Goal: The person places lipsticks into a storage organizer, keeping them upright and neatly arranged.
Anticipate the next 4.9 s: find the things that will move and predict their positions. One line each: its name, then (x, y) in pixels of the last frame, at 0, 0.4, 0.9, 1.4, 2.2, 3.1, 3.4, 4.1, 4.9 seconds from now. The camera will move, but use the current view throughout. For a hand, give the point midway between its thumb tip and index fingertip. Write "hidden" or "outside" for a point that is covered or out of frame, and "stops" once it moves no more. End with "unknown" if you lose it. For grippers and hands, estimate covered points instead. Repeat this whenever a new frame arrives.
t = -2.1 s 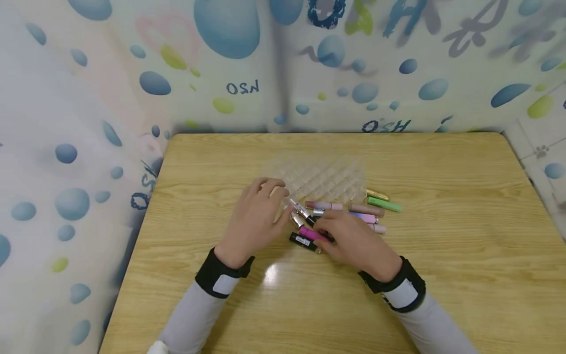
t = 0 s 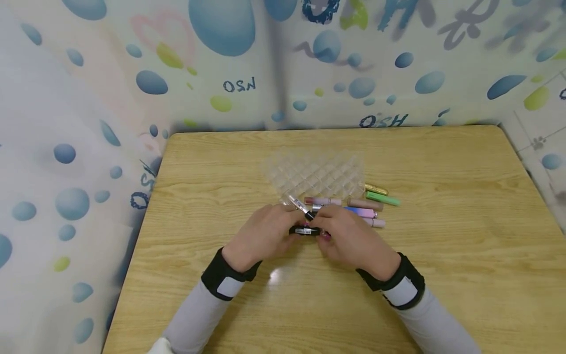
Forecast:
black lipstick with white label: (306, 231) (309, 227) (312, 223) (308, 223) (321, 205) (339, 168) (340, 160) (346, 150) (347, 152)
left hand: (296, 232) (300, 229) (303, 226) (306, 227) (284, 186) (269, 174) stops
right hand: (311, 233) (313, 230) (313, 226) (308, 223) (317, 203) (337, 163) (338, 153) (344, 143) (344, 146)

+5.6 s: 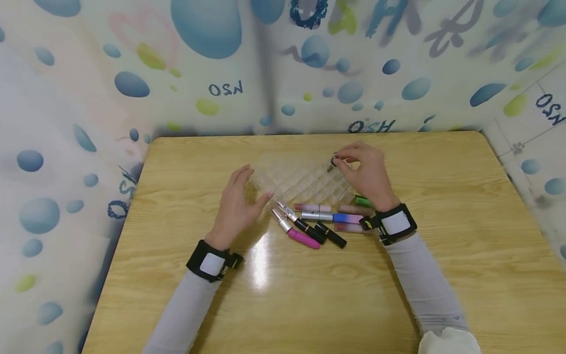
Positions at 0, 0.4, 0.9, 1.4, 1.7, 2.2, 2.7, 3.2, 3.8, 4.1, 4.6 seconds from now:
bright pink lipstick: (303, 239) (303, 239) (303, 239) (303, 239) (303, 239) (303, 239) (303, 239) (305, 240) (304, 245) (304, 237) (302, 224)
left hand: (258, 181) (257, 182) (257, 181) (259, 183) (261, 184) (282, 198) (292, 231) (293, 241) (293, 245) (294, 239) (296, 229)
right hand: (331, 159) (330, 160) (329, 161) (329, 161) (325, 165) (312, 190) (310, 219) (309, 227) (312, 231) (308, 229) (304, 228)

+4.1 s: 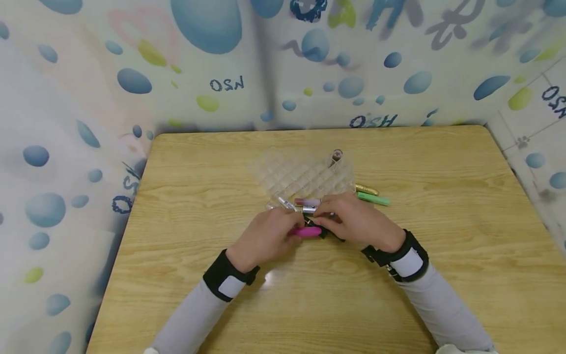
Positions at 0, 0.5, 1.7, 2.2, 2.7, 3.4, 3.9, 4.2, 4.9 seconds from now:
bright pink lipstick: (305, 232) (302, 219) (306, 210) (329, 184) (341, 160) (345, 156) (345, 159) (344, 163) (344, 167)
left hand: (294, 234) (296, 223) (301, 218) (272, 184) (265, 185) stops
right hand: (309, 224) (305, 223) (303, 212) (326, 183) (339, 157) (343, 152) (342, 156) (341, 159) (339, 166)

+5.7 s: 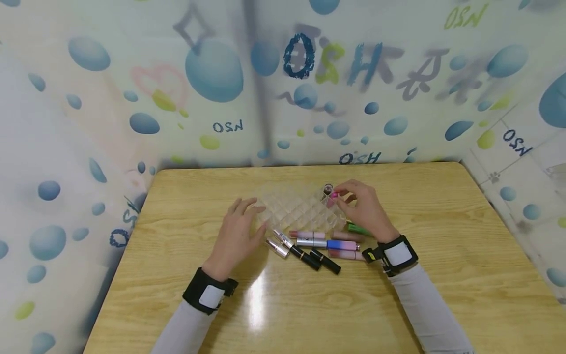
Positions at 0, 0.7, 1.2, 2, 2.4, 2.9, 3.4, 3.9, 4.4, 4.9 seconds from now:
rose-silver lipstick with clear cap: (278, 248) (278, 248) (277, 250) (284, 246) (288, 243) (287, 238) (295, 232) (296, 230) (299, 238) (308, 224)
left hand: (260, 217) (267, 244) (267, 248) (279, 249) (282, 246) (286, 238) (291, 244) (292, 242) (293, 244) (279, 228)
right hand: (329, 196) (311, 217) (305, 227) (286, 250) (286, 249) (290, 241) (292, 233) (292, 232) (295, 236) (306, 222)

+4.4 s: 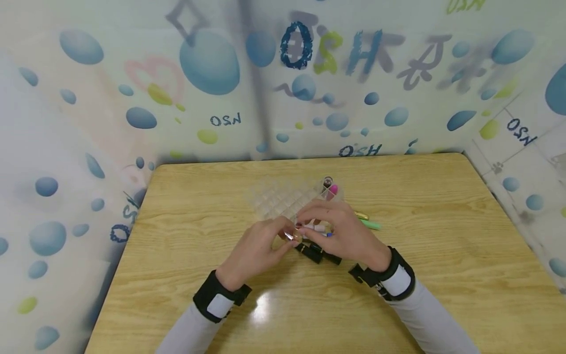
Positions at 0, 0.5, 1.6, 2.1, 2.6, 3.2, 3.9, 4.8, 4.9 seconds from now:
rose-silver lipstick with clear cap: (298, 232) (308, 217) (334, 193) (337, 192) (338, 195) (336, 200) stops
left hand: (293, 238) (278, 222) (260, 209) stops
right hand: (294, 230) (304, 216) (334, 186) (336, 187) (335, 192) (332, 199) stops

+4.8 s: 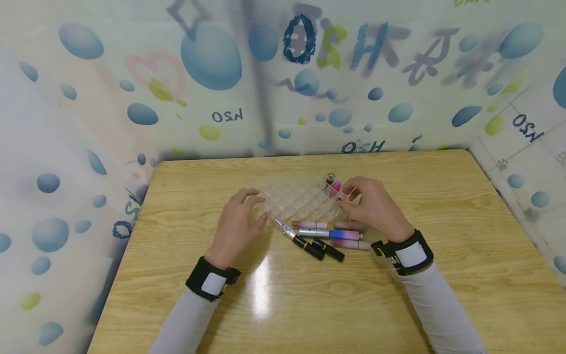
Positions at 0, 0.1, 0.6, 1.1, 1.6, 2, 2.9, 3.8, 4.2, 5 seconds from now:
silver and gold lipstick with clear cap: (285, 229) (285, 229) (285, 229) (287, 231) (280, 236) (282, 233) (290, 227) (296, 224) (299, 225) (303, 230)
left hand: (262, 207) (263, 207) (276, 220) (280, 233) (270, 239) (269, 237) (290, 231) (297, 227) (298, 229) (301, 235)
right hand: (335, 201) (336, 199) (326, 210) (308, 235) (302, 240) (298, 237) (294, 234) (294, 229) (294, 228) (299, 223)

